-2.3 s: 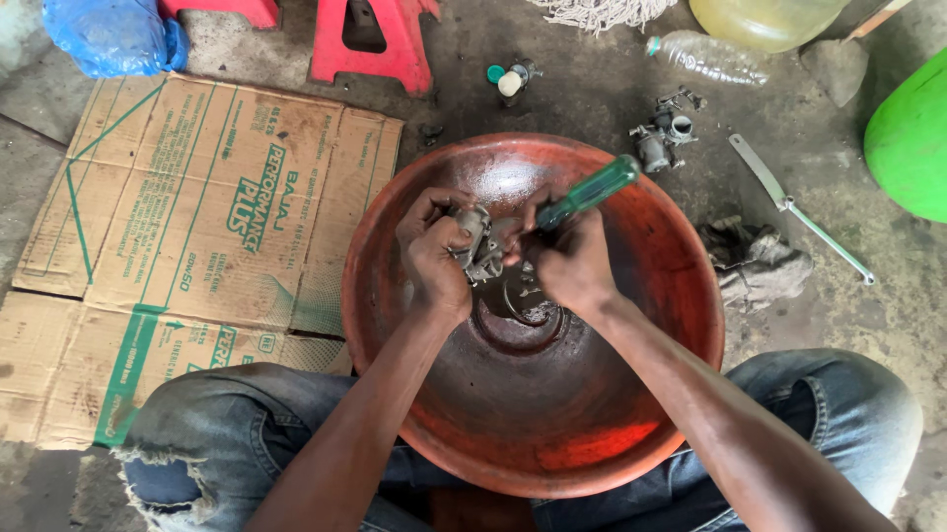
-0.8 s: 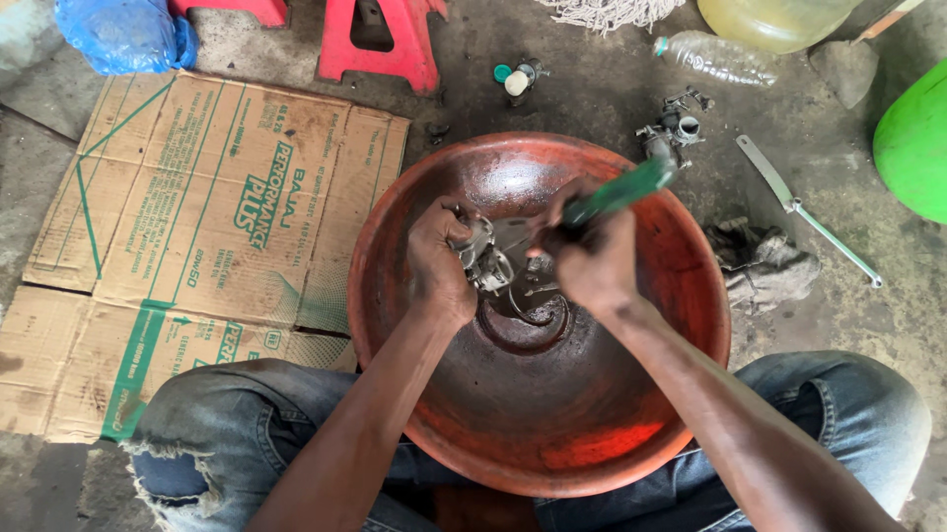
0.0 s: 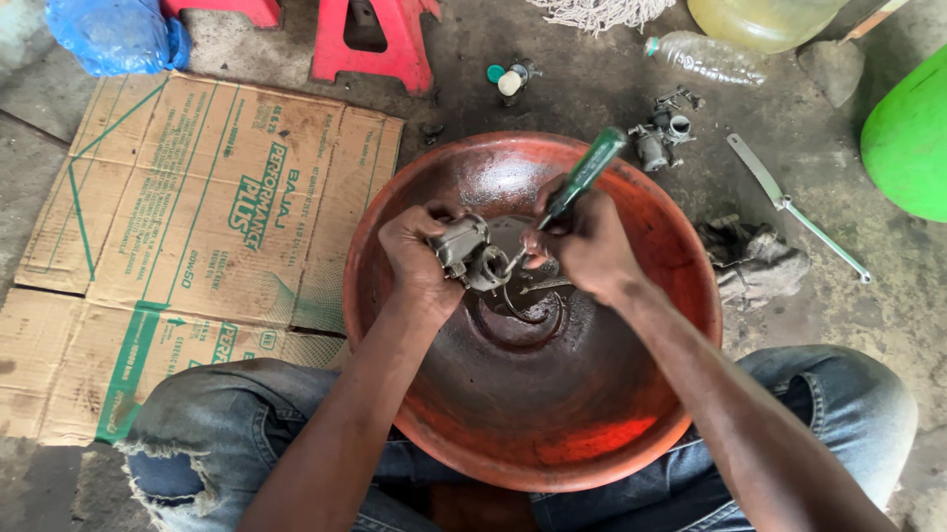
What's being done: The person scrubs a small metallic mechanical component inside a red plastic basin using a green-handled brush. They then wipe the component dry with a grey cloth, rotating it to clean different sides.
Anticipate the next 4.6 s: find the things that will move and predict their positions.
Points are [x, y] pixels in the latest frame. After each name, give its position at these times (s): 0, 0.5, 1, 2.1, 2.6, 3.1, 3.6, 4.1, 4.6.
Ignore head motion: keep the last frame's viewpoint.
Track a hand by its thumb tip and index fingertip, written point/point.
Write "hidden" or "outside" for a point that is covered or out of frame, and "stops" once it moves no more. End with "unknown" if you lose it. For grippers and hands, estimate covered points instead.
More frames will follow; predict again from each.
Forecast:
grey metal carburetor body: [471, 251] [482, 244] [453, 224] [454, 234] stops
green-handled screwdriver-like tool: [568, 198] [633, 161] [602, 190] [522, 233] [520, 247] [520, 250] [523, 234] [523, 241] [524, 245]
left hand: [433, 223]/[449, 213] [455, 195]/[480, 212] [430, 195]/[465, 205] [441, 190]/[456, 204] [436, 195]/[452, 200] [443, 193]/[455, 200] [442, 193]/[455, 203] [442, 191]/[453, 200] [443, 192]/[458, 196]
right hand: [538, 231]/[543, 204] [587, 184]/[602, 162] [555, 205]/[590, 172] [500, 241]/[500, 217] [502, 247]/[494, 229] [504, 251]/[500, 234] [501, 243]/[501, 227] [498, 244]/[496, 226] [499, 252]/[496, 234]

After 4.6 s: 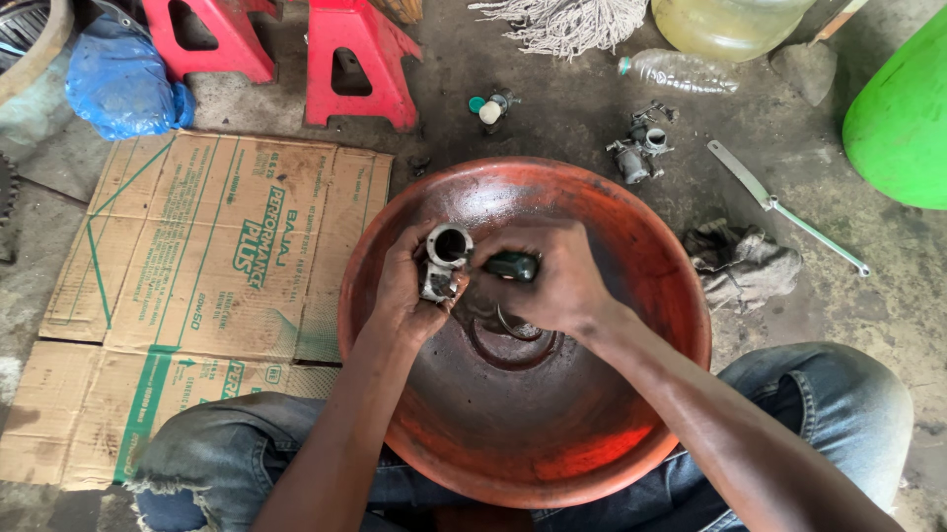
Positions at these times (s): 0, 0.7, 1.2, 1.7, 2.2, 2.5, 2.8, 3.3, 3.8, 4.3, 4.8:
grey metal carburetor body: [445, 262] [446, 262] [435, 253] [431, 256] [440, 263] [449, 267] [448, 268] [446, 267] [450, 264] [421, 259] [465, 237]
green-handled screwdriver-like tool: [506, 266] [507, 269] [593, 204] [542, 253] [574, 209] [517, 270] [509, 276] [508, 275] [511, 274] [562, 220] [586, 208]
left hand: [431, 220]/[446, 222] [429, 219]/[442, 229] [413, 215]/[423, 213] [408, 216]/[420, 211] [419, 225]/[441, 233] [431, 228]/[450, 238] [432, 227]/[449, 238] [430, 227]/[448, 236] [433, 224]/[448, 234] [411, 230]/[415, 225] [450, 267]/[450, 212]
right hand: [483, 274]/[478, 258] [480, 270]/[480, 260] [575, 221]/[568, 204] [533, 260]/[525, 247] [585, 209]/[582, 194] [492, 269]/[491, 256] [490, 280]/[484, 265] [490, 282]/[484, 267] [494, 276]/[485, 262] [538, 236]/[534, 222] [569, 214]/[569, 200]

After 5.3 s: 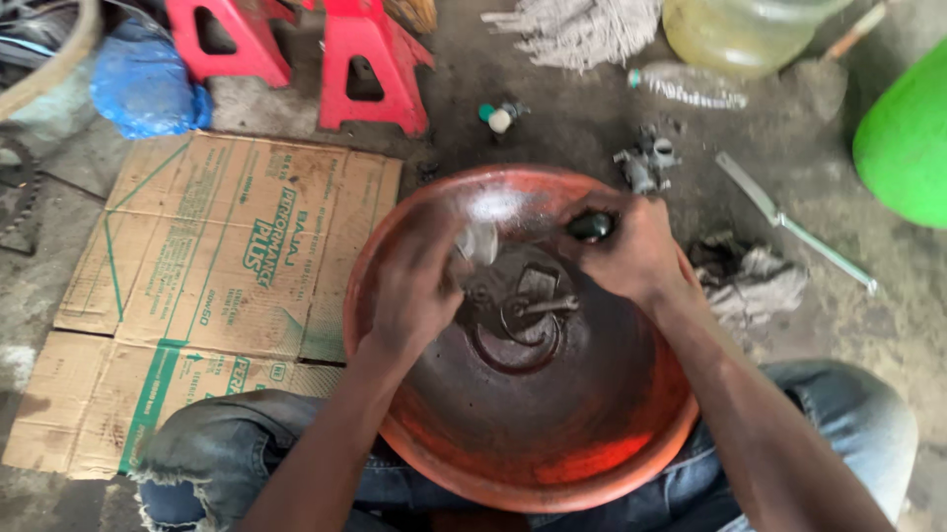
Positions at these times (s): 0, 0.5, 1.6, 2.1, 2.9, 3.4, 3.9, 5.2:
grey metal carburetor body: [472, 248] [416, 257] [435, 286] [446, 285] [508, 302] [491, 222] [493, 207] [532, 121]
green-handled screwdriver-like tool: [584, 228] [583, 226] [542, 325] stops
dirty grey cloth: [752, 281] [752, 281] [752, 282] [727, 193] [576, 264] [567, 218] [631, 222] [602, 204]
left hand: [462, 258]/[461, 218] [387, 230]/[418, 223] [420, 239]/[432, 253] [435, 245]/[446, 236] [525, 268]/[535, 245] [511, 155]/[515, 156] [534, 151]/[524, 157] [591, 84]/[575, 59]
right hand: [565, 238]/[565, 219] [567, 237]/[572, 220] [699, 272]/[716, 271] [781, 158]/[776, 142] [583, 180]/[574, 174] [606, 171]/[596, 162] [620, 111]/[597, 128] [642, 174]/[619, 151]

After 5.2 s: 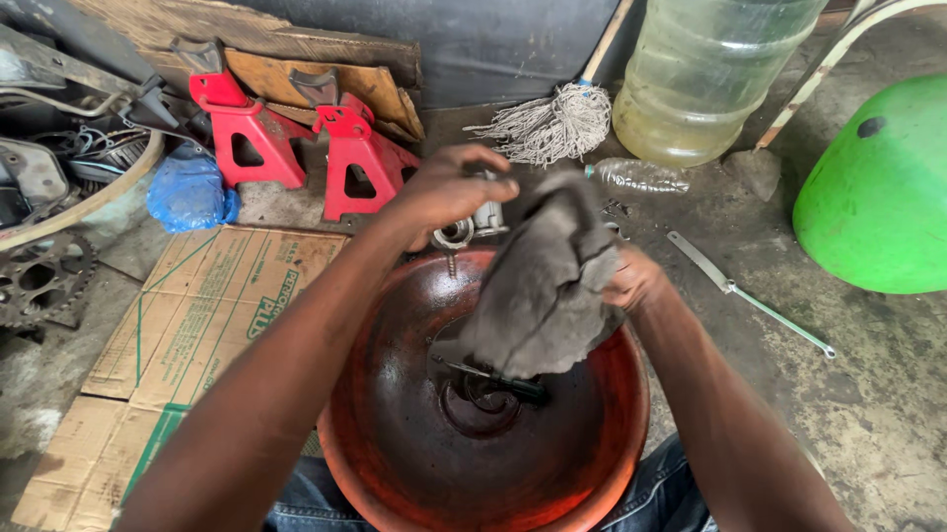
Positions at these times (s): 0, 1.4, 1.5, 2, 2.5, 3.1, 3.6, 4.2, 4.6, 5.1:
grey metal carburetor body: [473, 216] [541, 266] [539, 260] [512, 244] [504, 254] [510, 257] [505, 255] [498, 252] [475, 259] [481, 260]
dirty grey cloth: [545, 281] [581, 285] [572, 280] [530, 294] [541, 293] [539, 292] [519, 300] stops
left hand: [515, 188]/[507, 169] [526, 263]/[531, 259] [514, 248]/[527, 253] [515, 221]/[519, 224] [509, 242]/[513, 248] [499, 238]/[510, 254] [469, 236]/[500, 244] [477, 215]/[496, 244] [454, 212]/[491, 233] [465, 200]/[511, 222]
right hand: [590, 255]/[573, 236] [573, 227]/[566, 221] [581, 219]/[571, 220] [535, 266]/[515, 259] [550, 241]/[539, 239] [568, 223]/[551, 223] [509, 269]/[494, 253] [512, 267]/[506, 250] [510, 301]/[500, 272] [505, 270]/[502, 260]

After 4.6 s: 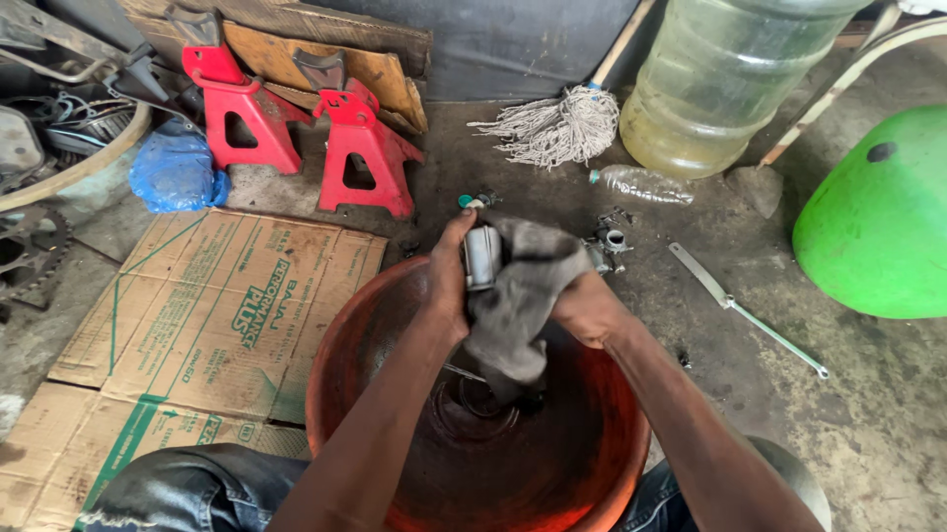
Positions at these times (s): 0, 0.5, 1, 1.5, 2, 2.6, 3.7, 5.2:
grey metal carburetor body: [487, 257] [494, 258] [489, 259] [484, 260] [479, 260] [524, 224] [561, 230] [536, 228]
dirty grey cloth: [521, 296] [527, 301] [541, 301] [525, 303] [580, 273] [566, 272] [762, 240] [598, 275]
left hand: [468, 207]/[504, 230] [483, 195]/[526, 220] [518, 217]/[538, 219] [473, 222]/[521, 237] [439, 206]/[496, 221] [502, 169]/[550, 195] [532, 189]/[558, 199] [567, 188]/[559, 230]
right hand: [521, 302]/[511, 271] [518, 270]/[516, 259] [553, 245]/[557, 235] [518, 267]/[524, 240] [609, 216]/[587, 223] [578, 236]/[559, 219] [753, 221]/[731, 195] [584, 254]/[571, 223]

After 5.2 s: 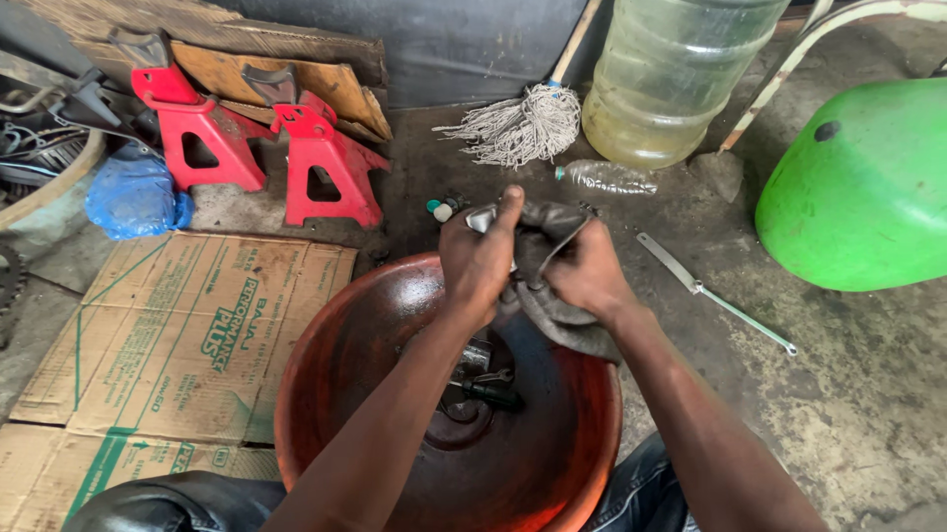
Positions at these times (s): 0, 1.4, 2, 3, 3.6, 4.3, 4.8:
grey metal carburetor body: [491, 231] [491, 235] [483, 233] [472, 239] [474, 223] [601, 181] [621, 190]
dirty grey cloth: [553, 273] [560, 267] [541, 259] [519, 255] [580, 238] [592, 261] [592, 281]
left hand: [517, 190]/[514, 231] [497, 194]/[494, 208] [511, 209]/[490, 224] [439, 200]/[466, 210] [427, 186]/[484, 188] [572, 270]/[570, 269] [535, 246]/[517, 234]
right hand: [539, 253]/[525, 223] [553, 242]/[576, 219] [523, 239]/[520, 228] [519, 247]/[518, 213] [593, 206]/[567, 203] [598, 195]/[590, 196] [629, 210]/[646, 191]

